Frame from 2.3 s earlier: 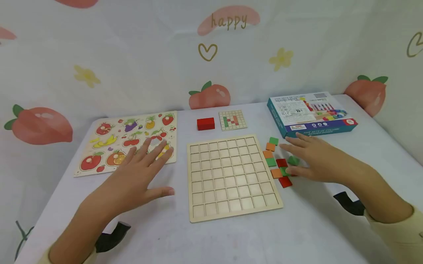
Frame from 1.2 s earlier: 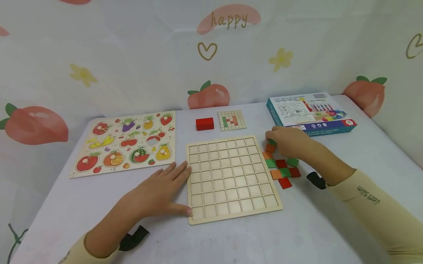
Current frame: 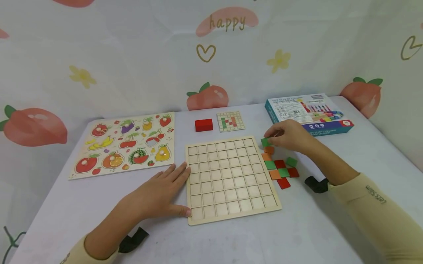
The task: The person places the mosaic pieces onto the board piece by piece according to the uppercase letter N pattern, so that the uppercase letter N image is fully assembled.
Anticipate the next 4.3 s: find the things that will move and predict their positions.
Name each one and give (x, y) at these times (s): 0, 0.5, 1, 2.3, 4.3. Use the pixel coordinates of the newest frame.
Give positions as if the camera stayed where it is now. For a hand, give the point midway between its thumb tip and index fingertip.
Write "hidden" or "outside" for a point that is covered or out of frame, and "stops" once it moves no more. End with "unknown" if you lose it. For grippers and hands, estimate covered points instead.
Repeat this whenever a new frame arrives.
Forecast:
green square mosaic tile: (266, 142) (248, 151) (230, 157) (204, 166) (204, 167)
right hand: (266, 141) (249, 148) (230, 155) (203, 165) (260, 167)

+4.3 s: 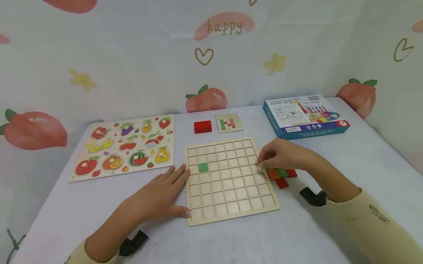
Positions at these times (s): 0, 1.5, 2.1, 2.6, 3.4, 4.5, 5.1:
green square mosaic tile: hidden (269, 166) (269, 165) (261, 163) (237, 166) (208, 175) (205, 177)
right hand: (258, 167) (270, 167) (268, 163) (261, 163) (237, 165) (207, 174) (204, 176)

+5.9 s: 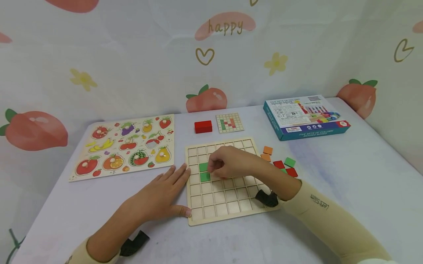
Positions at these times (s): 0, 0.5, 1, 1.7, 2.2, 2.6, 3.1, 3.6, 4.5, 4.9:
green square mosaic tile: (284, 171) (284, 171) (282, 171) (279, 172) (280, 169) (280, 169) (280, 169) (279, 172) (246, 178) (232, 179)
right hand: (211, 176) (239, 172) (267, 176) (280, 181) (281, 174) (281, 173) (280, 171) (277, 171) (245, 177) (231, 179)

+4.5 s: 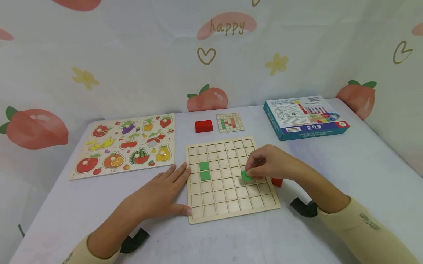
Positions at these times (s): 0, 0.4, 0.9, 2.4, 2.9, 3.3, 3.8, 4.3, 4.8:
green square mosaic tile: (247, 177) (232, 178) (215, 180) (206, 186) stops
right hand: (246, 176) (232, 178) (215, 178) (212, 185) (239, 174) (264, 165) (285, 163) (287, 165) (285, 160)

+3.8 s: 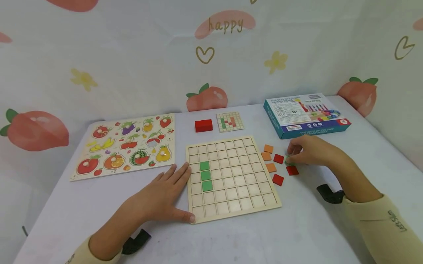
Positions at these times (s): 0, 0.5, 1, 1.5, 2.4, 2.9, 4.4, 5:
green square mosaic tile: (290, 161) (289, 159) (287, 158) (280, 158) (254, 170) (236, 178) (208, 196) (209, 197)
right hand: (285, 161) (287, 163) (286, 159) (279, 158) (253, 169) (234, 178) (206, 195) (210, 193)

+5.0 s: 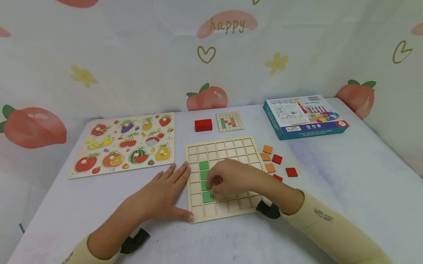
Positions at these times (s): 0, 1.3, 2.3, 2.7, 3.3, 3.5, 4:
red square mosaic tile: (278, 178) (276, 179) (274, 177) (274, 175) (261, 172) (254, 172) (239, 171)
right hand: (209, 193) (274, 184) (273, 180) (272, 173) (261, 169) (254, 169) (238, 168)

